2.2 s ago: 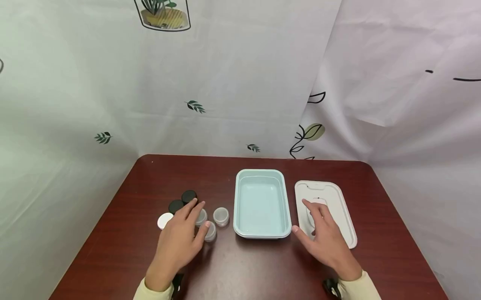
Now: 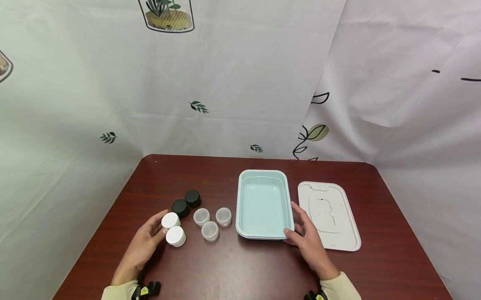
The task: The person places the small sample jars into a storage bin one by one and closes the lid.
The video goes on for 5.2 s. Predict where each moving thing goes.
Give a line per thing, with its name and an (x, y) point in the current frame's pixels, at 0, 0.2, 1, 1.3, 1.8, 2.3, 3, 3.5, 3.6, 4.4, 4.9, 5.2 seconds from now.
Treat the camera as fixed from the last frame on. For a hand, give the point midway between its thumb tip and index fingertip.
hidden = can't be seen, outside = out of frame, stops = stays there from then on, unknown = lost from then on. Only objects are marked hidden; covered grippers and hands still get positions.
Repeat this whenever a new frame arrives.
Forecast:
small white jar: (171, 221) (171, 221) (163, 217) (162, 212) (179, 195) (221, 185) (259, 184) (268, 186) (269, 186) (273, 191) stops
left hand: (162, 221) (163, 221) (154, 217) (151, 212) (172, 195) (216, 184) (256, 184) (265, 186) (268, 187) (270, 192) (263, 180) (248, 171)

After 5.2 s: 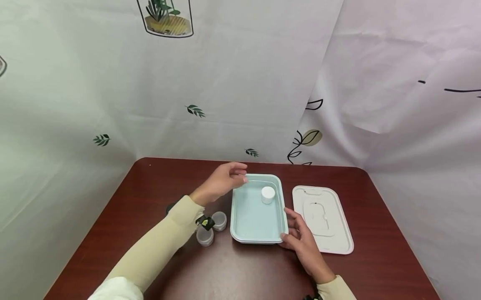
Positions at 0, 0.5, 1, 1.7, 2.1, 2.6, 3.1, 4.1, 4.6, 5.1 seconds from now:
small white jar: (170, 241) (170, 241) (170, 241) (170, 241) (170, 242) (170, 242) (170, 237) (219, 194) (246, 190) (263, 200)
left hand: (244, 174) (196, 184) (158, 215) (160, 238) (163, 241) (164, 242) (164, 237) (214, 193) (243, 190) (261, 200)

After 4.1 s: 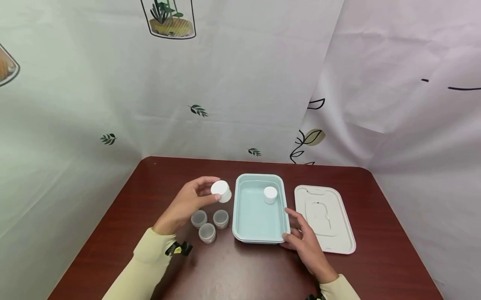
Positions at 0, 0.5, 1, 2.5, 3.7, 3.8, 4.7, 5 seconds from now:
small white jar: (221, 192) (247, 188) (264, 199) (271, 206) stops
left hand: (216, 191) (244, 189) (263, 199) (268, 208) (215, 193) (205, 199) (188, 216) (191, 217)

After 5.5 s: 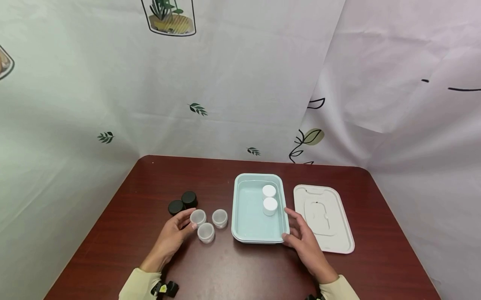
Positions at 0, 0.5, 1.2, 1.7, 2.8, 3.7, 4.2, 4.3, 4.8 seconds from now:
small clear jar: (198, 218) (197, 218) (193, 213) (211, 204) (265, 213) (272, 218) stops
left hand: (191, 219) (188, 217) (184, 212) (203, 205) (262, 213) (269, 219) stops

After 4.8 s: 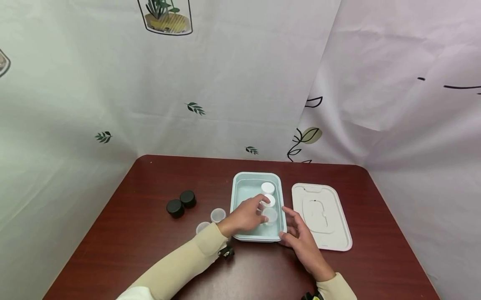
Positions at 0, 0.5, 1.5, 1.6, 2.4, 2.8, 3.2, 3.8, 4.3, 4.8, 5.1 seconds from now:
small clear jar: (202, 227) (202, 227) (202, 227) (202, 227) (204, 232) (203, 230) (203, 224) (223, 215) (250, 214) (261, 222) (265, 223)
left hand: (267, 214) (247, 197) (199, 213) (198, 217) (202, 234) (201, 230) (200, 224) (222, 216) (250, 216) (262, 227) (265, 228)

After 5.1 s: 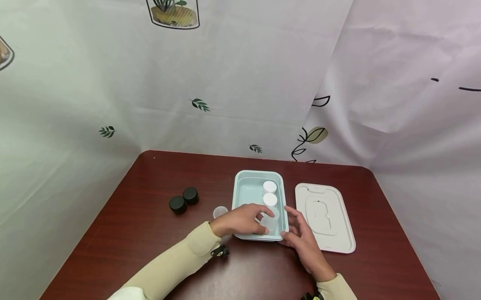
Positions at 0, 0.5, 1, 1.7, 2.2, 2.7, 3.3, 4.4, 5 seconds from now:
small clear jar: (220, 212) (220, 212) (220, 212) (220, 212) (220, 212) (220, 212) (220, 217) (216, 205) (224, 191)
left hand: (269, 228) (271, 231) (272, 231) (265, 221) (239, 197) (217, 198) (218, 215) (213, 205) (221, 189)

